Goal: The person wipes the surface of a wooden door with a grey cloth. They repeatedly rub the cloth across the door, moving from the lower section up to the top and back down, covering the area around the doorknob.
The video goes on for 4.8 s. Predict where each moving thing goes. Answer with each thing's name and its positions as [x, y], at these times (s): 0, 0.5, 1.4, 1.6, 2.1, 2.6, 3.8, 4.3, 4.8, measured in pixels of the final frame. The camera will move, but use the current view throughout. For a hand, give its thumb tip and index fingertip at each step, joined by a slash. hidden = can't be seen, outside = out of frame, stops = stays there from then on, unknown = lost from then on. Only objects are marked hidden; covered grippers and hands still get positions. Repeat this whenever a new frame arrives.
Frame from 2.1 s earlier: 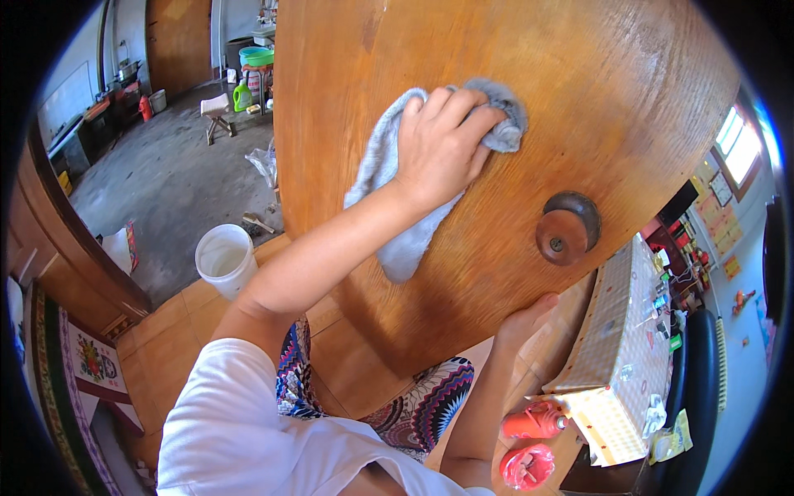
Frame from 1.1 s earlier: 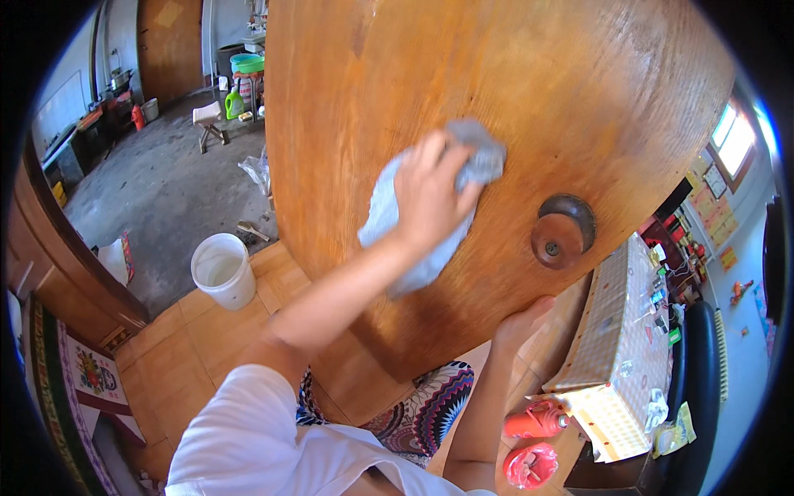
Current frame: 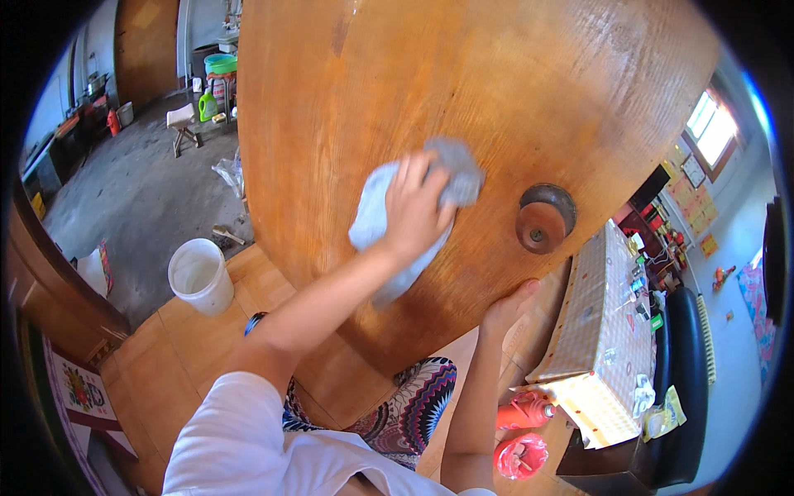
grey cloth: [412, 213] [462, 157] [430, 311] [429, 311] [395, 321] [462, 261] [537, 178] [509, 155] [466, 173]
wooden door with round knob: [440, 155] [438, 170] [438, 177] [430, 172] [430, 172] [430, 172] [424, 161] [419, 165] [420, 169]
left hand: [447, 199]/[448, 182] [522, 125]/[542, 107] [442, 316]/[453, 312] [415, 282]/[437, 283] [394, 291]/[417, 300] [395, 331]/[410, 321] [396, 314]/[414, 318] [383, 295]/[393, 300] [363, 272]/[379, 272]
right hand: [536, 280]/[515, 270] [538, 279]/[514, 271] [543, 283]/[530, 261] [509, 311]/[515, 301] [407, 313]/[435, 281] [523, 234]/[530, 211] [598, 48]/[615, 37] [520, 84]/[502, 68] [474, 108]/[459, 87]

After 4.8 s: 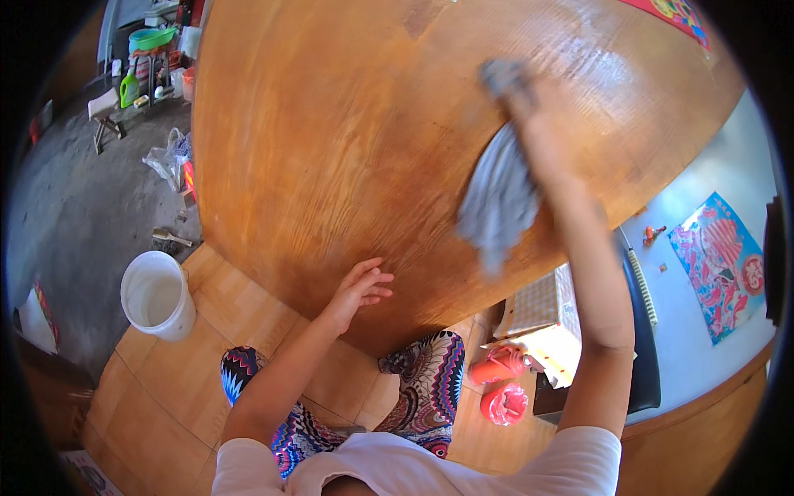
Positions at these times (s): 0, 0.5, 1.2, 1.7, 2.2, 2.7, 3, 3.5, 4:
grey cloth: [502, 174] [446, 153] [445, 99] [440, 106] [425, 63] [323, 179] outside [287, 98] [222, 116]
wooden door with round knob: [422, 155] [422, 139] [418, 142] [418, 139] [396, 130] [406, 134] [391, 136] [392, 136] [396, 142]
left hand: [373, 266]/[380, 261] [363, 253]/[378, 243] [358, 265]/[369, 266] [359, 267]/[369, 268] [358, 265]/[372, 267] [312, 246]/[324, 245] [325, 254]/[337, 254] [312, 253]/[322, 251] [310, 261]/[319, 259]
right hand: [515, 116]/[506, 94] [455, 103]/[444, 85] [425, 16]/outside [437, 32]/[427, 12] outside [330, 147]/[313, 127] outside [276, 69]/[265, 58] [249, 72]/[236, 71]

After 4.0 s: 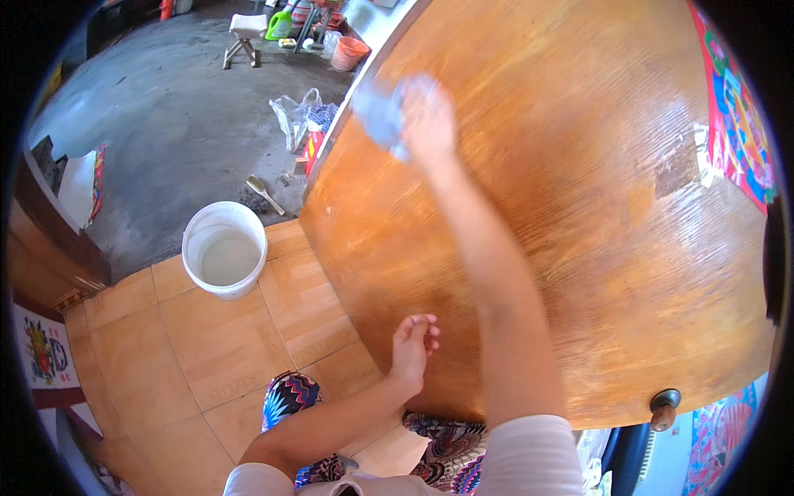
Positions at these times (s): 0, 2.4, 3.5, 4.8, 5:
grey cloth: [391, 114] [418, 255] [468, 253] [486, 344] [584, 296]
wooden door with round knob: [540, 229] [554, 246] [556, 260] [557, 277] [556, 296]
left hand: [421, 315]/[430, 317] [437, 419]/[435, 403] [440, 415]/[440, 400] [435, 396]/[433, 387] [425, 387]/[424, 379]
right hand: [443, 85]/[424, 74] [458, 254]/[457, 237] [490, 279]/[480, 264] [492, 355]/[484, 340] [597, 322]/[604, 299]

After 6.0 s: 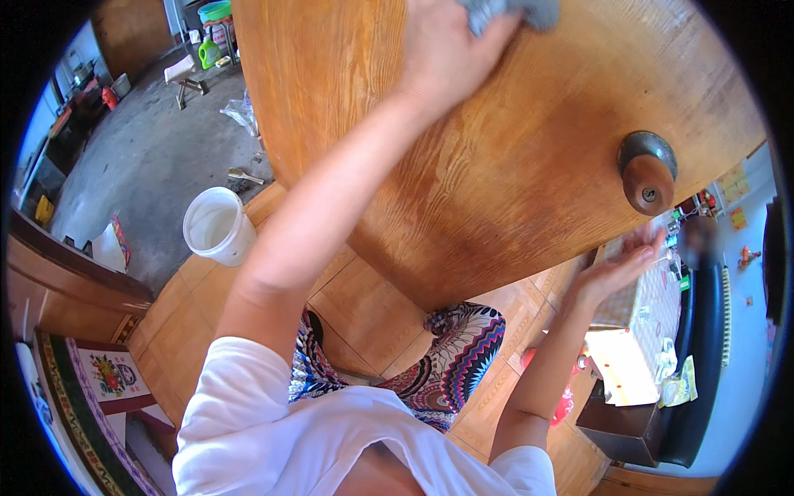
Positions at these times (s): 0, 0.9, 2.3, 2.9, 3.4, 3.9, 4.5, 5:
grey cloth: [511, 12] [509, 162] [496, 76] [500, 15] [641, 19] hidden hidden hidden
wooden door with round knob: [465, 136] [497, 96] [501, 97] [507, 80] [514, 76] [499, 66] [526, 71] [498, 57]
left hand: [504, 39]/[485, 3] [511, 171]/[532, 149] [479, 77]/[509, 50] [489, 16]/outside [617, 29]/[655, 20] unknown
right hand: [645, 250]/[652, 234] [600, 208]/[588, 190] [591, 213]/[584, 193] [590, 214]/[582, 196] [590, 211]/[584, 190] [583, 206]/[578, 186] [583, 206]/[573, 198] [575, 206]/[566, 197]

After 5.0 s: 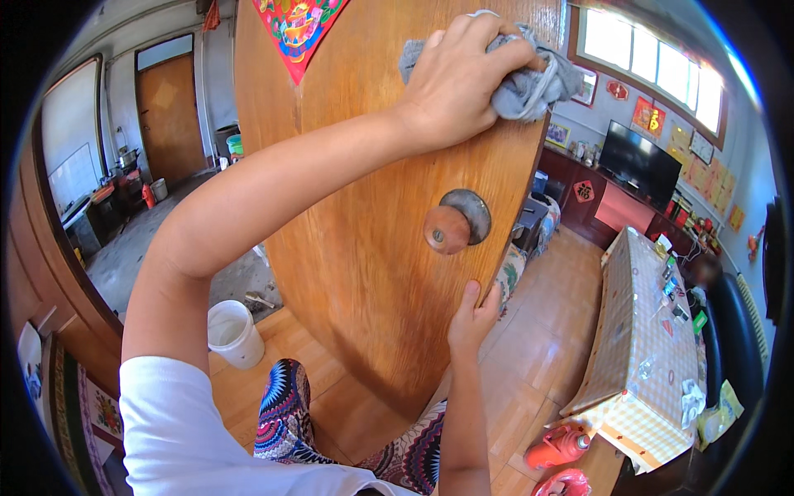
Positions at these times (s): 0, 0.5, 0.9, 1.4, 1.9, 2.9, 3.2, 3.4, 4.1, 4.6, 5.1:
grey cloth: [515, 77] [517, 21] [467, 40] [428, 100] [375, 15] [382, 139] [373, 36] [403, 141] [440, 99] hidden hidden
wooden door with round knob: [391, 186] [400, 191] [396, 181] [396, 183] [411, 182] [408, 188] [405, 186] [405, 185] [407, 186] [403, 187] [394, 181]
left hand: [508, 84]/[540, 66] [511, 15]/outside [463, 45]/[478, 17] [429, 104]/[441, 78] outside [387, 143]/[386, 117] [376, 45]/[374, 17] [407, 155]/[405, 124] [440, 117]/[461, 88] outside outside
right hand: [474, 280]/[477, 278] [477, 281]/[479, 283] [482, 279]/[484, 278] [483, 280]/[491, 270] [486, 280]/[495, 269] [497, 279]/[505, 268] [500, 276]/[504, 265] [501, 273]/[505, 264] [498, 278]/[503, 269] [487, 274]/[495, 267] [484, 285]/[490, 275]

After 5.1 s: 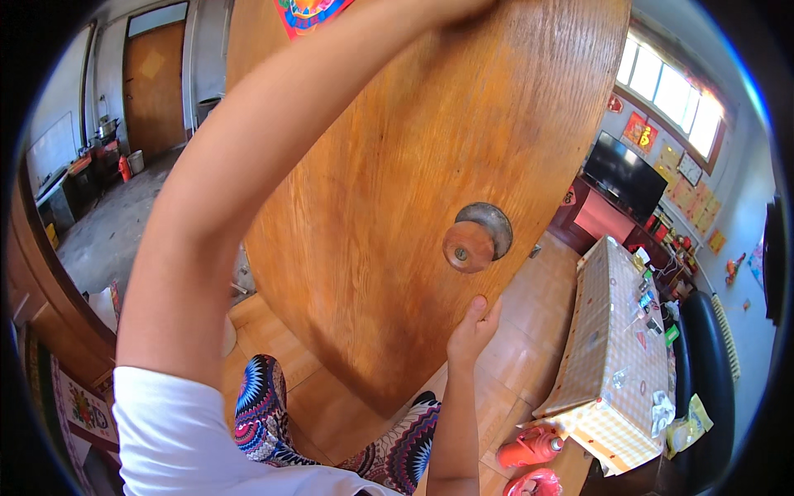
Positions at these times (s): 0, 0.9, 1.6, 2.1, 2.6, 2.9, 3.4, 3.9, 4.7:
grey cloth: hidden [528, 117] [478, 99] [476, 137] [467, 160] [441, 210] [435, 242] [440, 341] [447, 343]
wooden door with round knob: [403, 180] [406, 192] [405, 194] [408, 197] [412, 194] [407, 192] [403, 189] [400, 206] [400, 206]
left hand: outside [524, 125]/[557, 110] [476, 112]/[501, 83] [476, 163]/[490, 134] [466, 176]/[484, 151] [444, 227]/[465, 205] [442, 258]/[456, 231] [435, 327]/[446, 315] [399, 341]/[419, 347]
right hand: [486, 298]/[491, 287] [488, 293]/[490, 284] [493, 292]/[498, 280] [497, 292]/[501, 281] [499, 292]/[503, 281] [496, 291]/[498, 280] [519, 316]/[500, 284] [452, 347]/[473, 333] [506, 308]/[506, 283]

